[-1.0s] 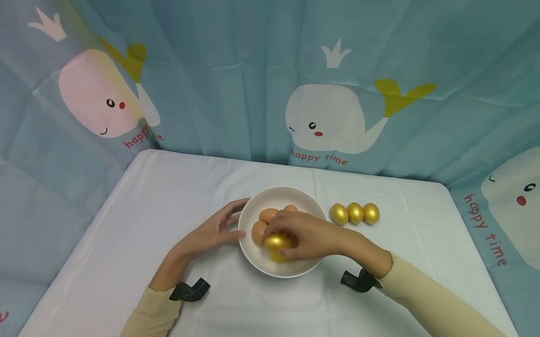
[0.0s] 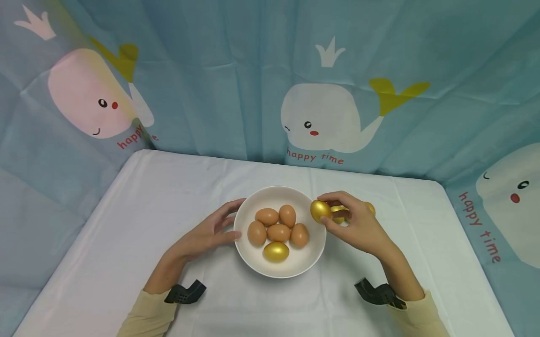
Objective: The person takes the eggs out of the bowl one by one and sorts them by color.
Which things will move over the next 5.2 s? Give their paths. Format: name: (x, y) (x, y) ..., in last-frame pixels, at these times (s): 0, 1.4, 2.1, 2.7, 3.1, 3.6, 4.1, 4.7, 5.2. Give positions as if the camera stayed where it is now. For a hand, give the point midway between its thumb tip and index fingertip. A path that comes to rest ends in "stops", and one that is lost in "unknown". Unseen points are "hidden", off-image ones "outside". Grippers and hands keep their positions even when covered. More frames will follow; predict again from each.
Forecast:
golden egg: (320, 211) (368, 202) (386, 204) (386, 210) stops
right hand: (316, 212) (365, 201) (385, 201) (384, 206) (383, 209) (380, 211) (380, 211) (383, 208) (368, 203)

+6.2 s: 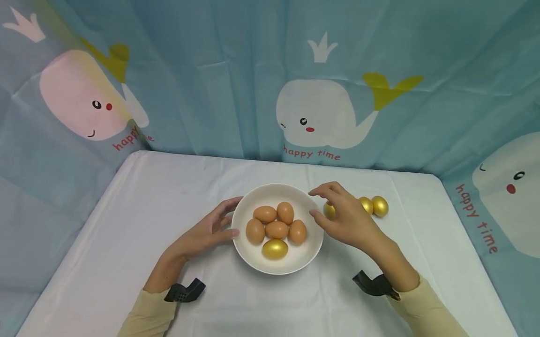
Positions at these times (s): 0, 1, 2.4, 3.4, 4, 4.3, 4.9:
golden egg: (274, 249) (274, 249) (270, 255) (280, 246) (300, 218) (320, 211) (348, 201)
right hand: (306, 205) (266, 238) (265, 261) (271, 251) (294, 222) (316, 213) (346, 200)

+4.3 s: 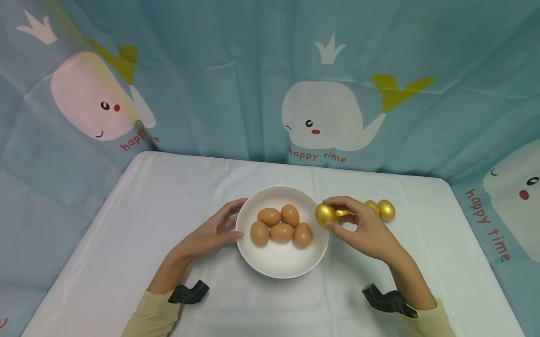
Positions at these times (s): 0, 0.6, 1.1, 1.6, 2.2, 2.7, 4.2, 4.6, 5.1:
golden egg: (326, 214) (355, 204) (377, 200) (396, 200) (407, 206) (405, 210) stops
right hand: (321, 216) (352, 204) (373, 198) (393, 197) (406, 202) stops

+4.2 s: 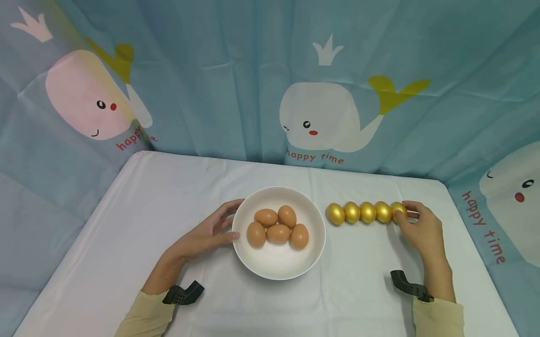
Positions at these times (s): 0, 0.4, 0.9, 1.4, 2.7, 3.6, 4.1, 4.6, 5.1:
right hand: (398, 208) (401, 207) (399, 205) (364, 203) (278, 221) (263, 235) (263, 241) (267, 242) (269, 240)

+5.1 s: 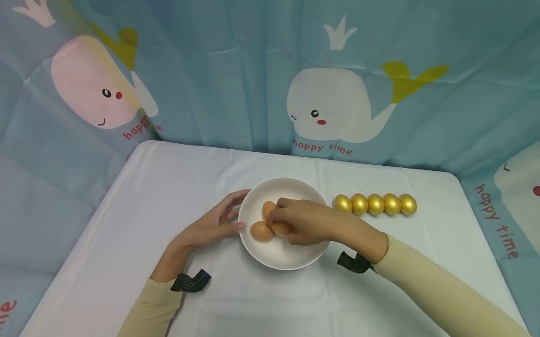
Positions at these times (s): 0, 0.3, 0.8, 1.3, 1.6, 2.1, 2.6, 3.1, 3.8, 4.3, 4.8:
brown egg: (281, 226) (286, 221) (305, 205) (336, 204) (350, 210) (351, 223) (351, 231) (351, 233) (349, 231) (348, 226) (348, 226)
right hand: (275, 232) (278, 227) (299, 208) (329, 205) (343, 209) (344, 222) (343, 228) (344, 229) (345, 226) (344, 221) (333, 213)

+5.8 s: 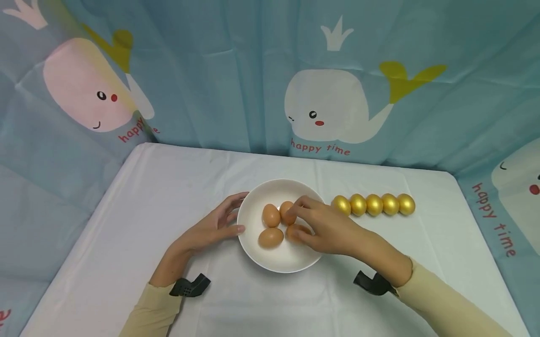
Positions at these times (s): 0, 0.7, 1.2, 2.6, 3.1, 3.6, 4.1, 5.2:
brown egg: (297, 234) (293, 237) (296, 238) (306, 218) (319, 218) (341, 214) (364, 215) (368, 227)
right hand: (286, 229) (284, 240) (289, 241) (299, 221) (314, 221) (338, 216) (359, 215) (362, 223)

